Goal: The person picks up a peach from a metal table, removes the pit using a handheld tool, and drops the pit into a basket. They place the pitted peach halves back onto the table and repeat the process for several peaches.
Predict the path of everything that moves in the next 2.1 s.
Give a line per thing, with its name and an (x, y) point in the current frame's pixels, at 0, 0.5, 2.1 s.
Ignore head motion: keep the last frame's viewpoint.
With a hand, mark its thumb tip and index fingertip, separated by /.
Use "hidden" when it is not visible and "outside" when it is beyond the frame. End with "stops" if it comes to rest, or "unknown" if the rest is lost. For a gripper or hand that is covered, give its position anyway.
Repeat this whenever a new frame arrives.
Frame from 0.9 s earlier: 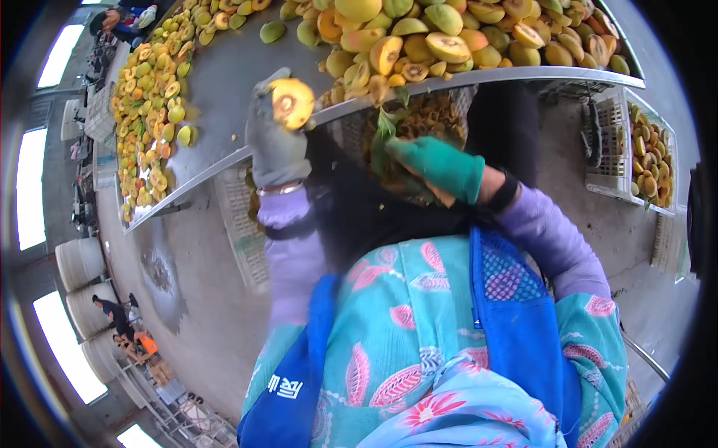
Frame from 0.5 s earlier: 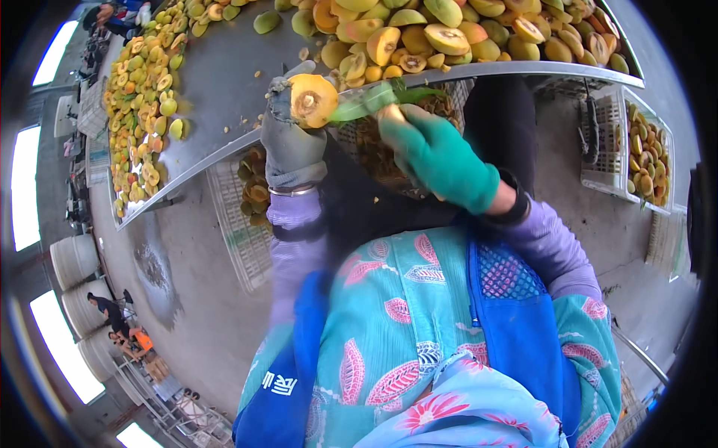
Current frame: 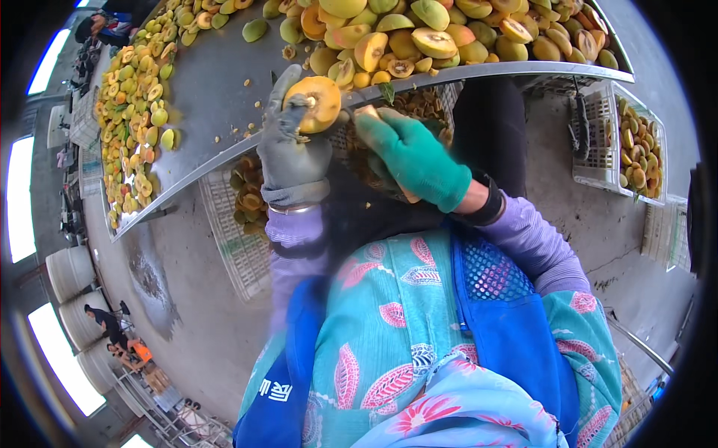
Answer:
yellow peach half: (314, 104) (323, 115) (344, 92)
wooden-handled pitting tool: (365, 115) (349, 120) (352, 105)
left hand: (303, 99)/(303, 78) (292, 99)/(312, 85) (319, 71)/(335, 63)
right hand: (359, 121)/(363, 147) (341, 125)/(355, 136) (351, 103)/(346, 113)

